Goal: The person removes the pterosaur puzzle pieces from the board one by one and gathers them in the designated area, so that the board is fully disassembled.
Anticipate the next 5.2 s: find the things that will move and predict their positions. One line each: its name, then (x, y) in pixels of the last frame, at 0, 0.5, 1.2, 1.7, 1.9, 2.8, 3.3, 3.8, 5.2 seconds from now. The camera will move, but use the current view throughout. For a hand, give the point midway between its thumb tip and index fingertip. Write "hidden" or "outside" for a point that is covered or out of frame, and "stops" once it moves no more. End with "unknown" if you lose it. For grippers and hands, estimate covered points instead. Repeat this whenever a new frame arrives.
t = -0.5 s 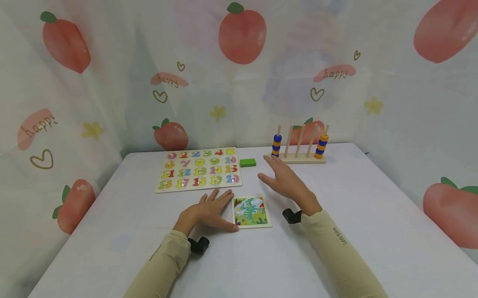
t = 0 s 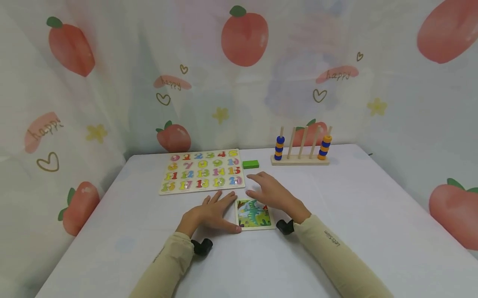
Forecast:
puzzle piece with brown and green tree: (242, 203) (242, 203) (242, 202) (243, 200) (245, 199) (259, 190) (286, 176) (303, 173) (317, 175)
right hand: (255, 185) (247, 201) (248, 206) (248, 202) (250, 199) (269, 188) (295, 173) (311, 169) (329, 173)

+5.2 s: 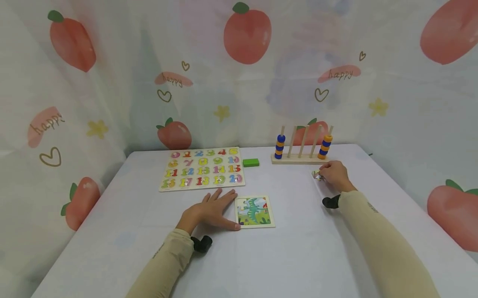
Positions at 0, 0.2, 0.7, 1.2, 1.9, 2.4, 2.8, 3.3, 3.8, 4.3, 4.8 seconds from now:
right hand: (329, 172) (329, 173) (328, 169) (313, 167) (289, 170) (275, 177) (268, 182) (261, 191) (257, 199) (255, 204) (255, 205)

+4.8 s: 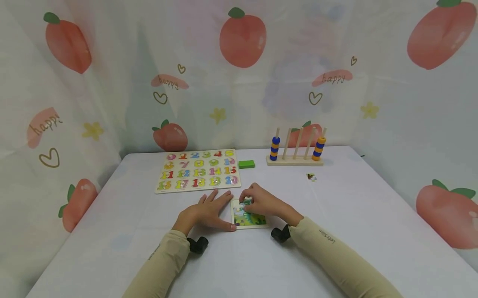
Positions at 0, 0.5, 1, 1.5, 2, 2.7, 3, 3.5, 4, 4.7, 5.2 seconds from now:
puzzle piece with teal pterosaur head: (246, 202) (246, 202) (247, 201) (246, 202) (247, 202) (249, 200) (253, 198) (260, 196) (270, 192) (284, 187) (293, 185)
right hand: (251, 206) (251, 205) (253, 202) (255, 200) (256, 201) (259, 197) (263, 195) (272, 193) (282, 189) (295, 185) (305, 182)

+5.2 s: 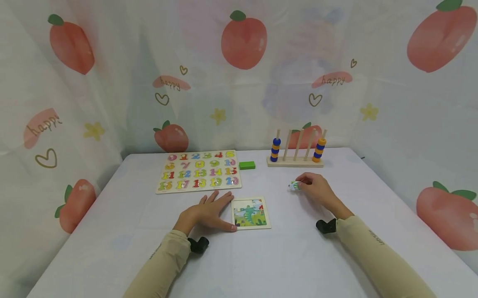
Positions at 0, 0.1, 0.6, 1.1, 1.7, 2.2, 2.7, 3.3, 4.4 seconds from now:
puzzle piece with teal pterosaur head: (294, 186) (295, 186) (301, 184) (306, 181) (311, 177) (317, 176) (320, 176) (322, 178) (321, 180)
right hand: (305, 183) (307, 182) (312, 180) (317, 177) (322, 173) (330, 171) (334, 172) (337, 175) (337, 177)

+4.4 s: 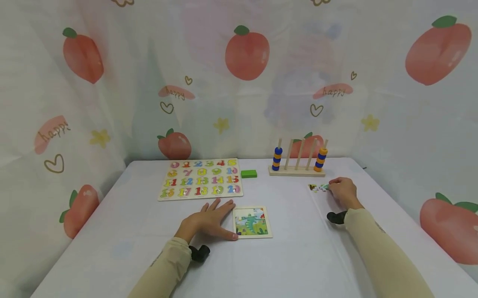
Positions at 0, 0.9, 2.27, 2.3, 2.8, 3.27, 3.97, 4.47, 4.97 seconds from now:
right hand: (339, 186) (340, 184) (309, 179) (308, 179) (291, 184) (280, 192) (267, 209) (264, 215) (264, 217)

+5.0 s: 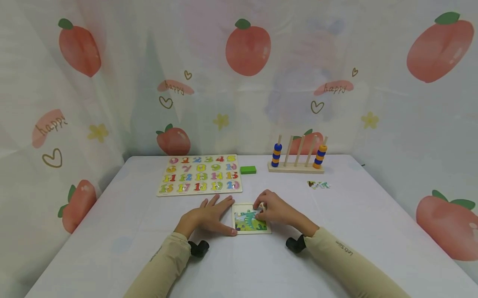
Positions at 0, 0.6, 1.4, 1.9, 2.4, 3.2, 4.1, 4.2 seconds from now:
puzzle piece with pale blue sky: (258, 209) (259, 208) (259, 207) (262, 204) (270, 201) (285, 196) (302, 191) (304, 190)
right hand: (263, 214) (265, 210) (268, 203) (273, 200) (281, 196) (296, 190) (314, 186) (315, 186)

